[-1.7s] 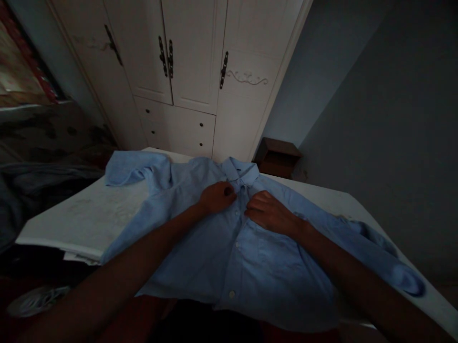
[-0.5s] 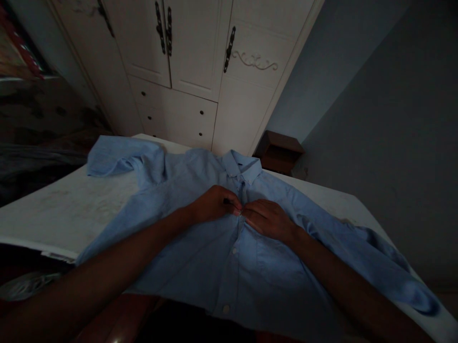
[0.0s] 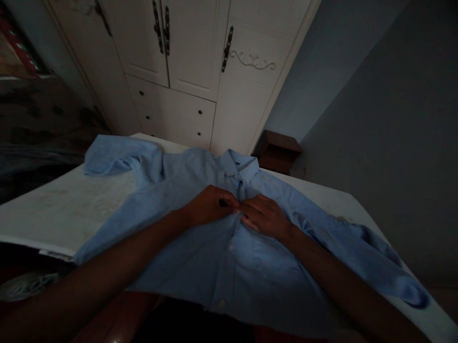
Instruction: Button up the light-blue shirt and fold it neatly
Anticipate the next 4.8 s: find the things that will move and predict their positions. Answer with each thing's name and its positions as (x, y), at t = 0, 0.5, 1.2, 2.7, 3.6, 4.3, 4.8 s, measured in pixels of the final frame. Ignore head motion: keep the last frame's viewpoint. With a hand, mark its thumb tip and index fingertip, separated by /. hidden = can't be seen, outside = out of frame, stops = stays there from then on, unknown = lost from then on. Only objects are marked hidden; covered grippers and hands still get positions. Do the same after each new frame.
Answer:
left hand: (236, 211)/(239, 211) (243, 235)/(242, 204) (232, 217)/(236, 211) (233, 210)/(234, 211) (226, 203)/(229, 197) (236, 204)/(229, 215) (233, 205)/(229, 214)

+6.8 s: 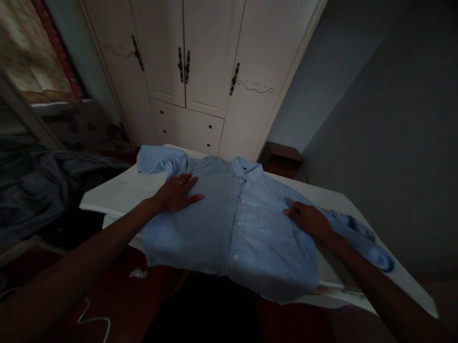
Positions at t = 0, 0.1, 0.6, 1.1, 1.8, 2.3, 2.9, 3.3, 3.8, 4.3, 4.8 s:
light-blue button-up shirt: (238, 224) (238, 224) (239, 219) (240, 211) (241, 205) stops
left hand: (201, 197)/(197, 179) (203, 195)/(197, 180) (240, 182)/(243, 185) (239, 185)/(243, 189) (243, 183)/(246, 184) (243, 182)/(247, 186) (242, 185)/(248, 186) (242, 183)/(247, 187) stops
right hand: (286, 209)/(291, 215) (286, 205)/(288, 210) (250, 185)/(243, 185) (247, 186)/(248, 190) (248, 185)/(245, 187) (248, 187)/(245, 186) (247, 184)/(247, 182) (247, 184)/(248, 183) (246, 184)/(246, 185) (249, 185)/(246, 187) (247, 181)/(247, 184)

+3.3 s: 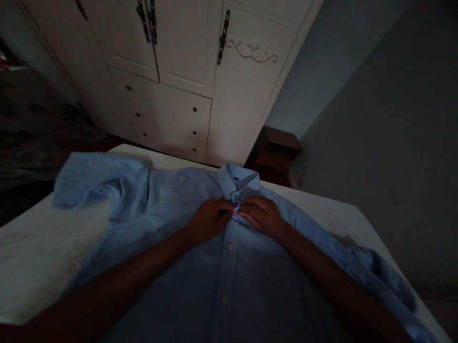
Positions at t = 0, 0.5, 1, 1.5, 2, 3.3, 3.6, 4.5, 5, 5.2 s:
left hand: (232, 212)/(239, 217) (232, 210)/(237, 213) (231, 209)/(235, 212) (234, 210)/(238, 213) (235, 212)/(240, 215) (231, 211)/(233, 213) (231, 211)/(233, 214) (228, 206)/(232, 193) (224, 184)/(233, 181) (228, 190)/(238, 184)
right hand: (239, 215)/(240, 210) (239, 213)/(238, 211) (242, 219)/(238, 219) (239, 218)/(239, 217) (238, 217)/(239, 217) (242, 221)/(240, 221) (236, 217)/(235, 216) (243, 207)/(244, 209) (239, 194)/(231, 181) (239, 194)/(235, 185)

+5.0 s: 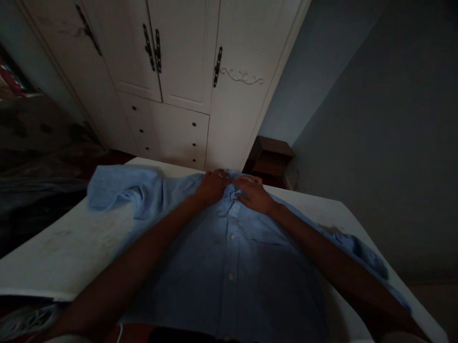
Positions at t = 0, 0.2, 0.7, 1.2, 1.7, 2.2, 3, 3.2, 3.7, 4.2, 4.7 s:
left hand: (225, 186)/(233, 184) (228, 191)/(237, 186) (231, 184)/(232, 183) (240, 187)/(240, 189) (240, 190)/(239, 191) (236, 193)/(238, 191) (237, 193)/(239, 191) (236, 193)/(240, 191) (238, 198)/(240, 194) stops
right hand: (238, 194)/(231, 184) (238, 194)/(234, 187) (242, 196)/(239, 197) (241, 196)/(239, 198) (242, 197)/(239, 197) (241, 196)/(239, 197) (242, 196)/(238, 194) stops

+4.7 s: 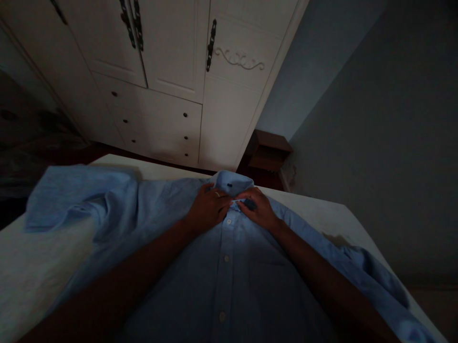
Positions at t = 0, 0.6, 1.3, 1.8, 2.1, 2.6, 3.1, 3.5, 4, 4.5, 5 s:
left hand: (231, 204)/(233, 203) (230, 200)/(234, 198) (231, 196)/(232, 199) (233, 199)/(236, 202) (230, 199)/(232, 193) (231, 200)/(233, 202) (231, 200)/(234, 192) (229, 201)/(234, 201) (229, 205)/(231, 202) (223, 200)/(232, 197) (221, 192)/(227, 190)

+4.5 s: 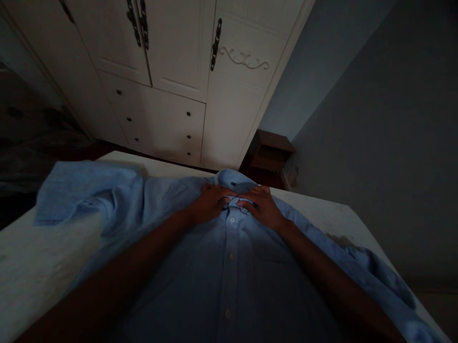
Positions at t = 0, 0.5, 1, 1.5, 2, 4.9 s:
left hand: (228, 198)/(237, 196) (226, 190)/(232, 188) (228, 189)/(233, 189) (233, 186)/(239, 179) (213, 184)/(223, 182) (192, 164)/(182, 169)
right hand: (237, 204)/(235, 201) (241, 194)/(241, 197) (243, 193)/(244, 199) (254, 185)/(250, 175) (254, 194)/(249, 185) (270, 188)/(270, 187)

